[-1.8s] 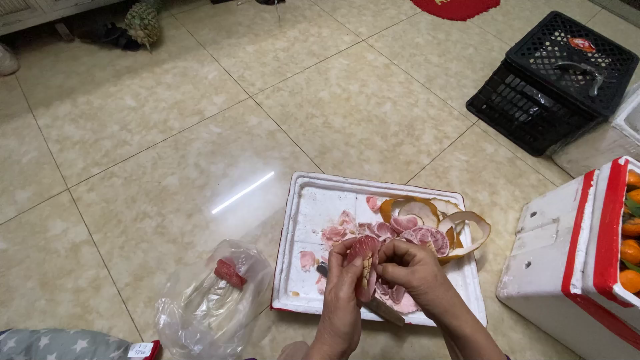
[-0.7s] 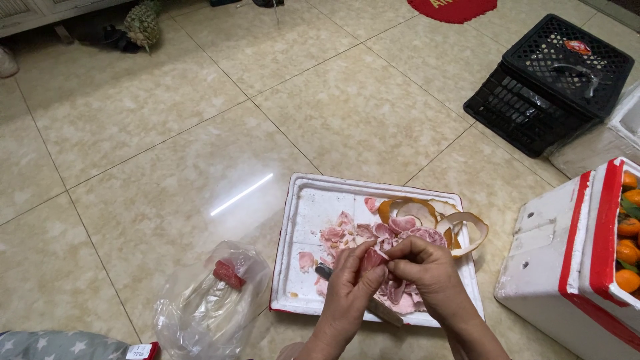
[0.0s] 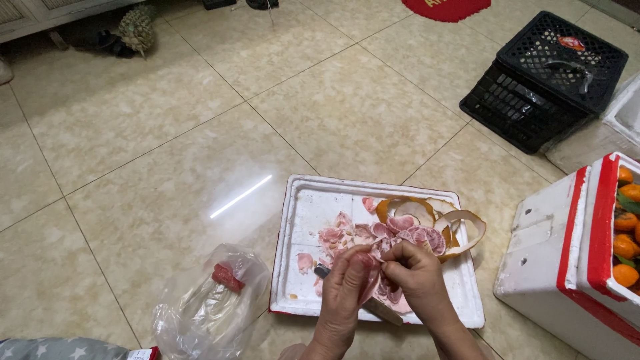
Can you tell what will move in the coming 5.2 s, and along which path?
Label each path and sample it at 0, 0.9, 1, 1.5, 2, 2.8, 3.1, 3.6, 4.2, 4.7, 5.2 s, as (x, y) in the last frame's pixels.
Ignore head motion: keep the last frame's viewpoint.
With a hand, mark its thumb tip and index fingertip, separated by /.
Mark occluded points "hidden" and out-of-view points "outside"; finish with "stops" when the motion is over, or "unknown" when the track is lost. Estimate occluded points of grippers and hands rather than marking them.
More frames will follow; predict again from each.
peeled red pomelo segment: (368, 272) (331, 267) (329, 268) (343, 276) (316, 268) (300, 261) (317, 264) (321, 266) (322, 265) (331, 271) (303, 257)
left hand: (359, 260)/(371, 250) (306, 244)/(322, 229) (306, 246)/(324, 229) (335, 244)/(350, 240) (301, 246)/(311, 233) (271, 243)/(296, 226) (301, 239)/(318, 224) (302, 240)/(320, 229) (302, 239)/(322, 229) (329, 244)/(331, 230) (284, 234)/(303, 222)
right hand: (384, 266)/(385, 265) (350, 278)/(357, 279) (347, 286)/(355, 275) (368, 251)/(370, 253) (360, 251)/(370, 256) (348, 253)/(356, 218) (329, 244)/(322, 227) (337, 248)/(345, 256) (349, 251)/(350, 256) (342, 253)/(346, 258) (367, 247)/(370, 259)

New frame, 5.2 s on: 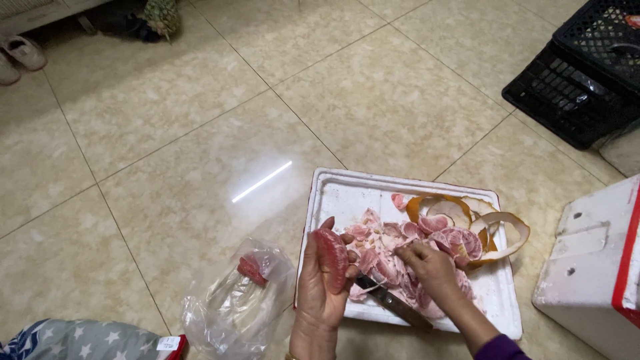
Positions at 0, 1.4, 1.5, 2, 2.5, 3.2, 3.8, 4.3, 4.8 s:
peeled red pomelo segment: (332, 259) (374, 264) (374, 265) (378, 267) (377, 273) (383, 273) (388, 263) (382, 260) (382, 259)
left hand: (313, 235)/(333, 222) (366, 240)/(366, 239) (367, 241)/(368, 242) (372, 242)/(370, 242) (375, 245)/(376, 249) (380, 245)/(378, 248) (383, 243)/(385, 237) (371, 237)/(372, 234) (372, 238)/(374, 235)
right hand: (398, 249)/(400, 261) (380, 250)/(380, 249) (381, 251)/(382, 251) (384, 254)/(387, 254) (387, 259)/(390, 258) (396, 261)/(398, 256) (402, 260)/(397, 250) (401, 262)/(397, 252) (386, 260)/(389, 251)

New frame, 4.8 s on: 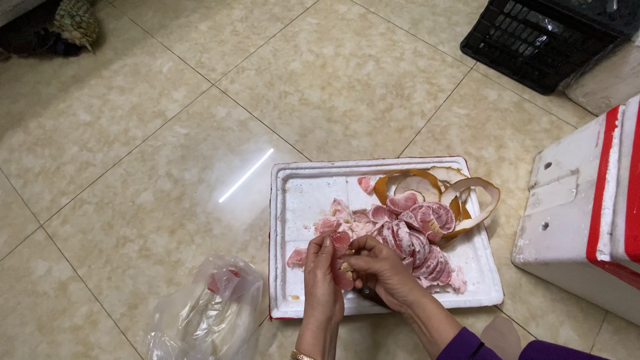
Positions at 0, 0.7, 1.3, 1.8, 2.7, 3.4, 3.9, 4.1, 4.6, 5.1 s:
peeled red pomelo segment: (342, 261) (337, 257) (339, 258) (342, 258) (336, 257) (331, 258) (332, 268) (334, 272) (318, 271) (317, 277)
knife with brown handle: (370, 295) (370, 295) (370, 295) (370, 295) (370, 295) (370, 295) (370, 295) (370, 295) (361, 292) (384, 295)
left hand: (328, 240)/(331, 236) (324, 238)/(326, 229) (325, 239)/(328, 230) (331, 240)/(335, 230) (322, 237)/(327, 229) (314, 239)/(322, 237) (310, 246)/(327, 243) (313, 245)/(328, 247) (297, 248)/(320, 241) (293, 249)/(313, 238)
right hand: (346, 261)/(350, 249) (356, 253)/(364, 247) (358, 262)/(363, 261) (349, 263)/(354, 261) (346, 268)/(351, 269) (354, 260)/(355, 263) (363, 254)/(358, 234) (348, 254)/(347, 250) (376, 308)/(364, 267) (375, 288)/(367, 271)

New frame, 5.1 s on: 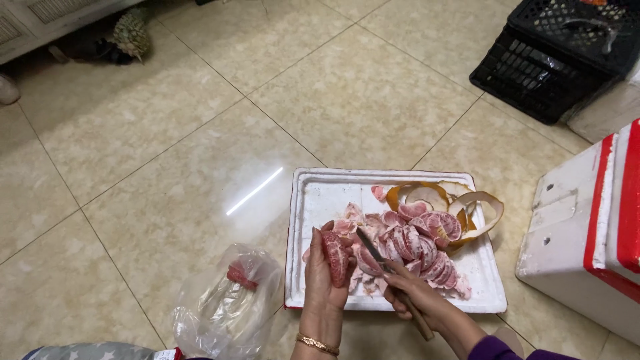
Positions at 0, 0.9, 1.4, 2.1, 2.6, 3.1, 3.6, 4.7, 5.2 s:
peeled red pomelo segment: (335, 257) (325, 260) (323, 264) (332, 260) (344, 270) (335, 257) stops
knife with brown handle: (393, 281) (371, 327) (366, 331) (350, 320) (401, 269) (357, 311) (357, 302) stops
left hand: (316, 229)/(332, 224) (296, 240)/(327, 228) (293, 245)/(323, 235) (295, 247)/(328, 237) (313, 239)/(336, 230) (298, 242)/(330, 232) (301, 242)/(327, 231) (301, 242)/(327, 229) (297, 242)/(324, 227)
right hand: (385, 275)/(377, 262) (381, 348)/(378, 293) (374, 353)/(374, 295) (360, 337)/(356, 284) (412, 298)/(405, 241) (368, 334)/(371, 266) (366, 327)/(368, 270) (366, 330)/(370, 267) (359, 327)/(359, 265)

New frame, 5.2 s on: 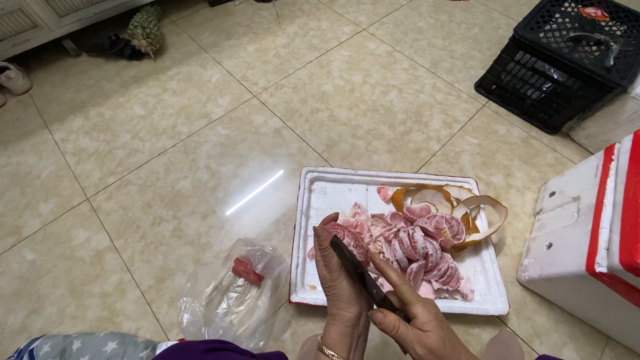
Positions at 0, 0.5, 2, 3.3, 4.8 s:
peeled red pomelo segment: (350, 243) (361, 258) (364, 245) (357, 246) (412, 298)
knife with brown handle: (372, 286) (384, 257) (390, 267) (419, 286) (442, 315)
left hand: (315, 230)/(338, 218) (333, 233)/(352, 220) (349, 228)/(365, 215) (342, 219)/(359, 202) (426, 277)/(451, 269)
right hand: (374, 313)/(372, 255) (389, 285)/(382, 245) (402, 303)/(390, 256) (412, 268)/(396, 229) (462, 334)/(417, 297)

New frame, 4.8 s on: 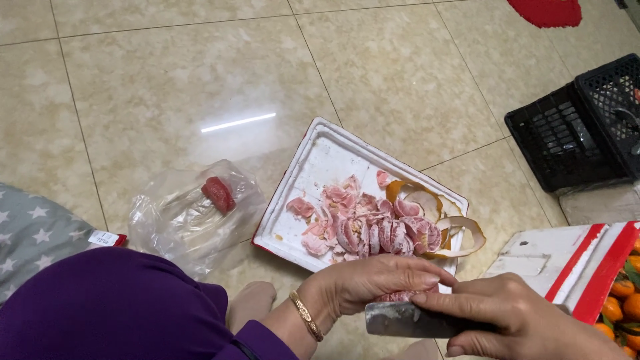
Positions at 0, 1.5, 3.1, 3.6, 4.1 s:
peeled red pomelo segment: (403, 294) (389, 281) (200, 210) (202, 197) (204, 201)
knife with brown handle: (435, 323) (528, 261) hidden hidden (359, 264)
left hand: (431, 281)/(452, 282) (420, 261)/(435, 252) (193, 197)/(196, 195) (199, 189)/(191, 189) (198, 198)/(190, 194)
right hand: (447, 348)/(416, 297) (544, 275)/(500, 216) unknown

